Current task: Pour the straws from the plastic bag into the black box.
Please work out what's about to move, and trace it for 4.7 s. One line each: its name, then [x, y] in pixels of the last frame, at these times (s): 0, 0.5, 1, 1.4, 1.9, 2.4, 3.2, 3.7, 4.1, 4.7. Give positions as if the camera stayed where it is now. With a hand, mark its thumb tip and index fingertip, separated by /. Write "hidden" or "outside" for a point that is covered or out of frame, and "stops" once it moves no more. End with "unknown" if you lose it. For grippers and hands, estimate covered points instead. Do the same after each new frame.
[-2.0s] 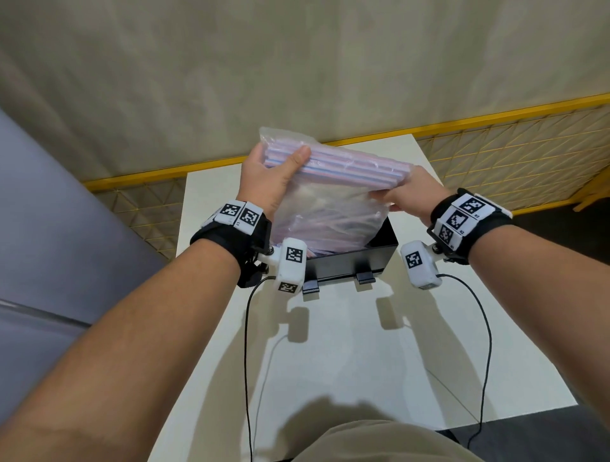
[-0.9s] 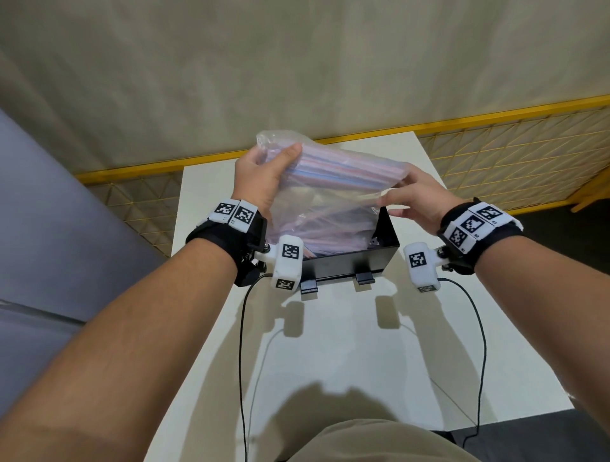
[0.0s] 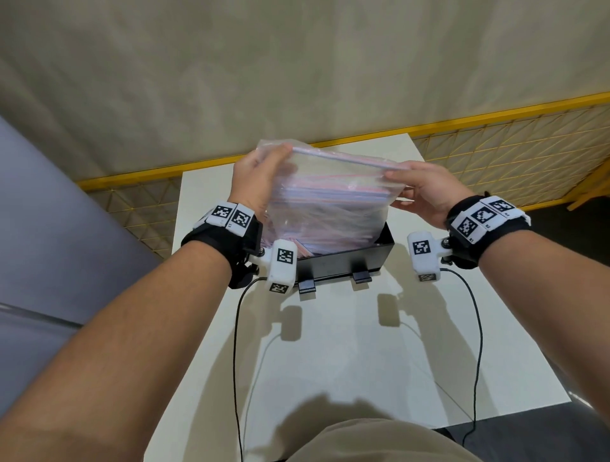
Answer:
bunch of pink and blue straws: [330, 205] [328, 209] [324, 219] [321, 223] [321, 224] [320, 224] [322, 230] [322, 228] [323, 228] [324, 234]
left hand: [290, 145]/[290, 155] [293, 148]/[291, 162] [318, 145]/[310, 165] [310, 171]/[299, 184] [307, 163]/[301, 176] [303, 163]/[295, 170] [317, 187]/[306, 177] [310, 181]/[303, 174] [303, 176]/[303, 173] [324, 207]/[305, 198]
right hand: [382, 178]/[384, 172] [392, 167]/[392, 179] [365, 201]/[377, 204] [364, 196]/[375, 205] [378, 189]/[372, 198] [362, 181]/[360, 186] [376, 205]/[372, 210] [379, 196]/[391, 203] [381, 193]/[386, 202] [366, 205]/[379, 206]

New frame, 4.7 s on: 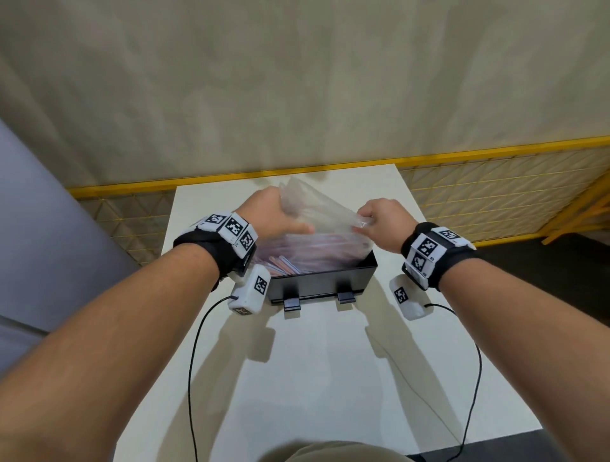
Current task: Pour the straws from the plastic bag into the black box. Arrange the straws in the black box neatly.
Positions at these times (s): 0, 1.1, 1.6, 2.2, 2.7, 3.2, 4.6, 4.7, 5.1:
clear plastic bag: [320, 223] [312, 211] [319, 207] [324, 199] [353, 159] [363, 153] [224, 327] [210, 287] [210, 287]
bunch of pink and blue straws: [311, 253] [304, 252] [303, 250] [289, 251] [289, 251] [289, 251] [289, 251] [289, 251] [294, 244]
left hand: [312, 227]/[295, 218] [297, 224]/[287, 216] [300, 196]/[294, 204] [297, 207]/[292, 208] [294, 166]/[274, 138] [287, 194]/[272, 177] [227, 319]/[180, 334] [209, 299]/[161, 302] [275, 224]/[226, 218]
right hand: [352, 228]/[364, 230] [352, 240]/[356, 244] [348, 249]/[352, 247] [347, 236]/[353, 246] [358, 207]/[361, 209] [369, 202]/[370, 208] [335, 292]/[330, 272] [334, 290]/[330, 269] [325, 288]/[324, 258]

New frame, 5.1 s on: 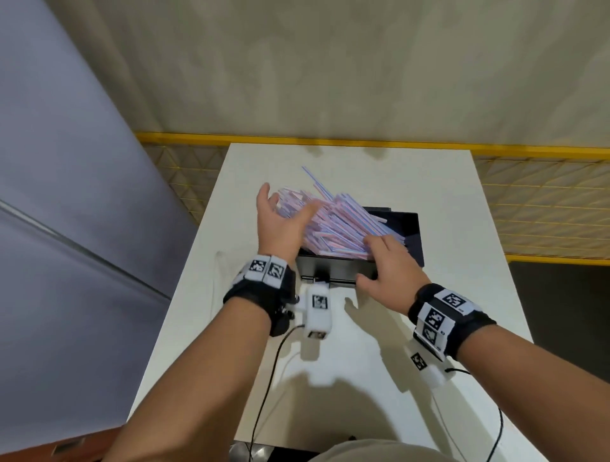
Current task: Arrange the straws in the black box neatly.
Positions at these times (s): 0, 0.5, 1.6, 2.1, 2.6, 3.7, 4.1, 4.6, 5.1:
bunch of pink and blue straws: [334, 226] [327, 223] [340, 221] [334, 227] [337, 233] [353, 228] [347, 229] [343, 234] [335, 247]
left hand: [318, 200]/[268, 185] [252, 179]/[263, 195] [328, 209]/[340, 202] [290, 193]/[316, 211] [287, 185]/[265, 175] [316, 196]/[328, 213] [306, 200]/[307, 199] [343, 223]/[323, 213] [323, 222]/[315, 220]
right hand: [359, 278]/[365, 246] [351, 269]/[371, 211] [342, 256]/[358, 210] [343, 259]/[360, 222] [355, 266]/[377, 241] [337, 270]/[348, 246] [336, 259]/[366, 212] [324, 267]/[348, 236] [324, 276]/[349, 224]

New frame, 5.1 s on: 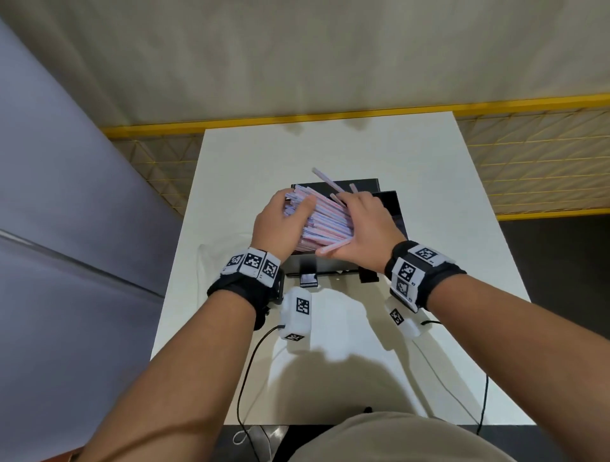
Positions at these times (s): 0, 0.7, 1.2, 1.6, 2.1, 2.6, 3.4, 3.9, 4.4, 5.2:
bunch of pink and blue straws: [324, 220] [319, 221] [327, 218] [328, 219] [331, 220] [338, 216] [338, 217] [336, 218] [344, 217] [333, 225]
left hand: [309, 197]/[301, 197] [287, 194]/[268, 184] [295, 190]/[280, 180] [297, 195]/[274, 191] [295, 194]/[285, 191] [315, 190]/[293, 184] [318, 200]/[289, 186] [315, 200]/[275, 180] [316, 266]/[330, 192] [325, 260]/[322, 197]
right hand: [317, 251]/[337, 197] [363, 235]/[348, 231] [370, 238]/[359, 243] [357, 211]/[354, 216] [354, 265]/[354, 235] [340, 268]/[341, 237] [344, 261]/[344, 242] [342, 262]/[345, 244] [341, 261]/[343, 243] [341, 255]/[344, 221]

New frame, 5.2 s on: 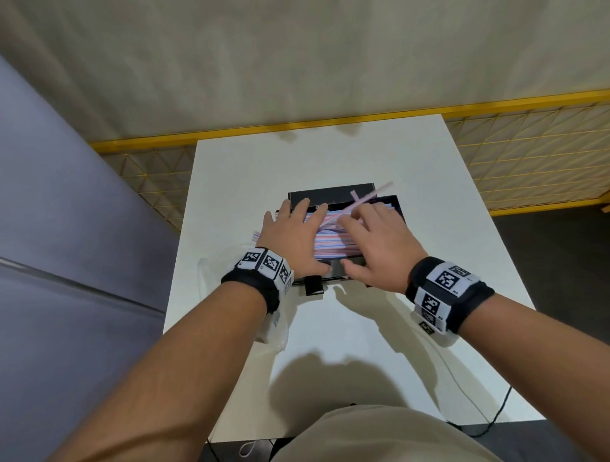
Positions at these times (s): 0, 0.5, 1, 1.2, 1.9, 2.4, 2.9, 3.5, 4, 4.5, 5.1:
bunch of pink and blue straws: [335, 233] [332, 230] [328, 231] [330, 229] [340, 229] [335, 241] [346, 232] [345, 233] [338, 239] [331, 243] [325, 243]
single striped straw: [356, 197] [356, 197] [356, 197] [356, 197] hidden hidden [337, 181] [346, 217] hidden hidden hidden
left hand: [328, 269]/[322, 205] [334, 262]/[316, 198] [309, 218]/[282, 202] [318, 230]/[282, 206] [328, 239]/[314, 217] [325, 247]/[311, 240] [324, 246]/[314, 234] [330, 249]/[316, 212] [334, 241]/[325, 227] [293, 220]/[286, 222] [288, 231]/[288, 225]
right hand: [346, 263]/[346, 229] [340, 273]/[335, 225] [334, 264]/[334, 216] [322, 259]/[331, 213] [347, 196]/[346, 189] [322, 206]/[318, 207] [379, 132]/[378, 134] [395, 228]/[378, 228] [341, 277]/[341, 239] [342, 277]/[343, 243] [335, 263]/[340, 214]

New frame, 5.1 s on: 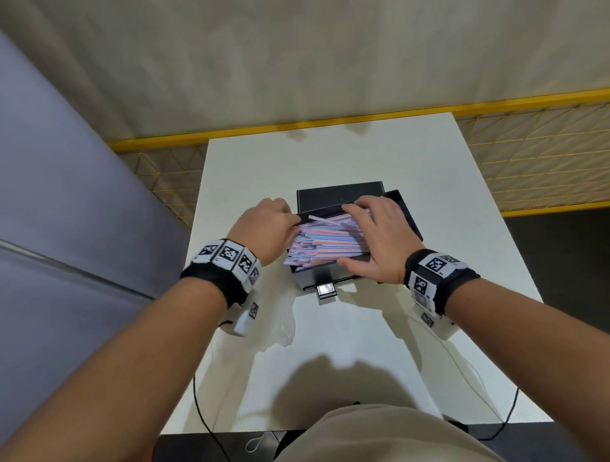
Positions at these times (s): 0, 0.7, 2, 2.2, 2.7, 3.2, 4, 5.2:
bunch of pink and blue straws: [332, 238] [363, 226] [352, 216] [349, 220] [347, 219] [350, 216] [350, 219] [344, 219]
left hand: [296, 226]/[295, 221] [344, 271]/[339, 195] [335, 266]/[317, 200] [338, 262]/[312, 192] [335, 258]/[303, 205] [330, 260]/[304, 211] [334, 261]/[305, 213] [332, 264]/[301, 196]
right hand: [342, 258]/[348, 210] [352, 277]/[352, 269] [341, 263]/[347, 241] [355, 267]/[359, 249] [335, 270]/[338, 253] [331, 273]/[334, 260] [337, 272]/[339, 261] [339, 272]/[340, 254]

